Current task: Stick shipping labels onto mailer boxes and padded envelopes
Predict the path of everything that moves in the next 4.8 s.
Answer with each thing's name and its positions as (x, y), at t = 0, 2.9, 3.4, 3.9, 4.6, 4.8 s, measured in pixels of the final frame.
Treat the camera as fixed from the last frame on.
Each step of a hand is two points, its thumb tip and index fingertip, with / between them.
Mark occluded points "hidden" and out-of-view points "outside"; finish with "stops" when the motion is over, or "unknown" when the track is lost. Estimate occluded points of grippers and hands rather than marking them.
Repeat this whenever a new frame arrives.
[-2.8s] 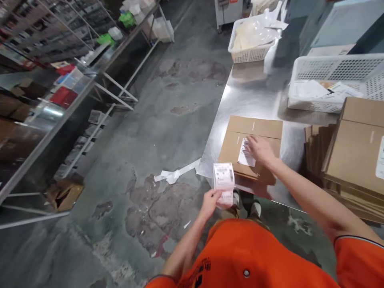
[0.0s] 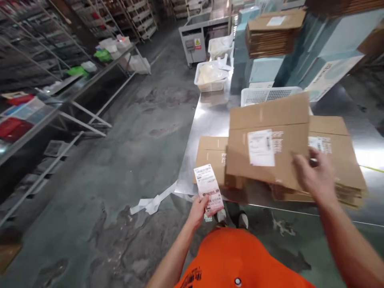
strip of shipping labels: (209, 189) (230, 196) (218, 199) (209, 210) (199, 190) (209, 189)
flat cardboard mailer box: (213, 158) (313, 143) (283, 142) stops
flat cardboard mailer box: hidden (217, 161) (217, 161) (217, 161) (224, 170) (263, 151)
left hand: (209, 195)/(212, 196) (232, 203)/(233, 205) (218, 199)/(214, 190) (205, 213)/(205, 214) (199, 197)/(201, 198) (210, 197)/(213, 199)

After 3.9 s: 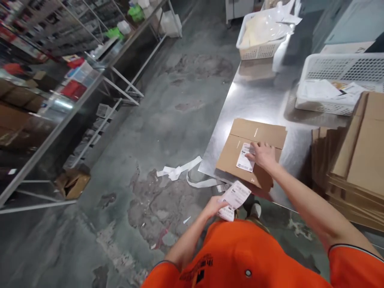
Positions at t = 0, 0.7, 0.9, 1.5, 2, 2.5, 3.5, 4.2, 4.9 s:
strip of shipping labels: (233, 199) (227, 179) (241, 182) (274, 206) (247, 182) (221, 166) (272, 202) (244, 179) (225, 168)
flat cardboard mailer box: (252, 152) (252, 160) (313, 149) (380, 150) (380, 150) (380, 150) hidden hidden hidden
left hand: (229, 202)/(228, 202) (227, 186)/(228, 186) (242, 191)/(242, 192) (268, 213)/(266, 212) (244, 179)/(239, 185) (221, 172)/(222, 171) (270, 211)/(264, 214) (241, 186)/(238, 187) (227, 174)/(229, 172)
right hand: (248, 151)/(252, 144) (278, 168)/(282, 164) outside (281, 196)/(274, 183) (252, 162)/(253, 165) (241, 152)/(243, 143) unknown

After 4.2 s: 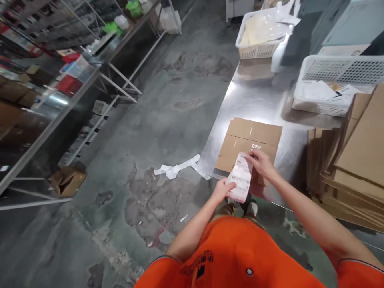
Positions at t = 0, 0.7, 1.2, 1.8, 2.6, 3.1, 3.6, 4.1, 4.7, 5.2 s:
strip of shipping labels: (240, 178) (222, 167) (235, 190) (247, 198) (222, 178) (231, 176) (266, 201) (249, 190) (216, 168) (222, 170)
flat cardboard mailer box: (250, 147) (250, 147) (284, 147) (381, 145) (381, 145) (381, 145) hidden hidden hidden hidden
flat cardboard mailer box: hidden hidden (249, 149) (249, 149) (249, 149) (250, 153) (358, 146) stops
left hand: (237, 185)/(234, 186) (224, 173)/(225, 172) (239, 193)/(238, 193) (249, 196)/(245, 184) (222, 183)/(223, 187) (228, 181)/(228, 186) (267, 206)/(261, 210) (248, 181)/(244, 182) (217, 174)/(218, 174) (224, 174)/(224, 175)
right hand: (244, 156)/(247, 159) (246, 171)/(243, 162) unknown

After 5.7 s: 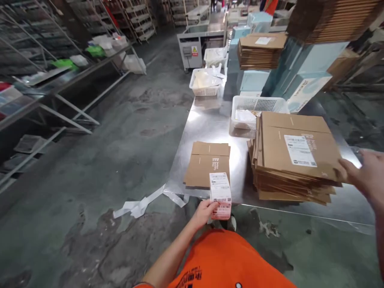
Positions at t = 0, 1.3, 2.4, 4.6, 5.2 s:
strip of shipping labels: (220, 195) (191, 190) (219, 200) (214, 202) (214, 207)
flat cardboard mailer box: (208, 164) (208, 164) (301, 144) hidden hidden
flat cardboard mailer box: hidden hidden (208, 169) hidden (267, 141)
left hand: (220, 201)/(222, 204) (191, 193)/(192, 193) (219, 202)/(219, 207) (211, 200)/(213, 203) (212, 195)/(210, 187)
right hand: (346, 152)/(353, 144) (203, 161)/(204, 155) (328, 146)/(336, 134) unknown

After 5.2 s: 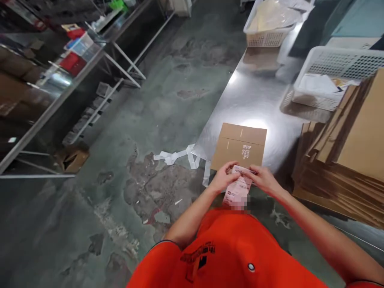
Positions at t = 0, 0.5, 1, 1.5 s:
strip of shipping labels: (238, 188) (227, 188) (215, 166) (217, 176)
flat cardboard mailer box: (239, 148) (239, 148) (239, 148) (295, 134)
left hand: (241, 176)/(239, 167) (226, 192)/(225, 191) (214, 170)/(214, 170) (218, 177)/(220, 176)
right hand: (244, 170)/(248, 177) (236, 150)/(240, 144) (230, 170)/(229, 162) (341, 168)/(360, 154)

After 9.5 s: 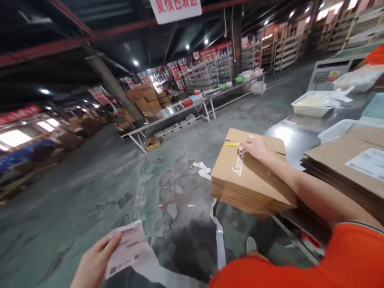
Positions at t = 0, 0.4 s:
strip of shipping labels: (127, 248) (212, 152)
strapped bundle of flat boxes: (251, 168) (258, 148)
left hand: (124, 232)/(123, 236) (211, 140)/(209, 146)
right hand: (243, 145)/(245, 152) (254, 133)/(255, 138)

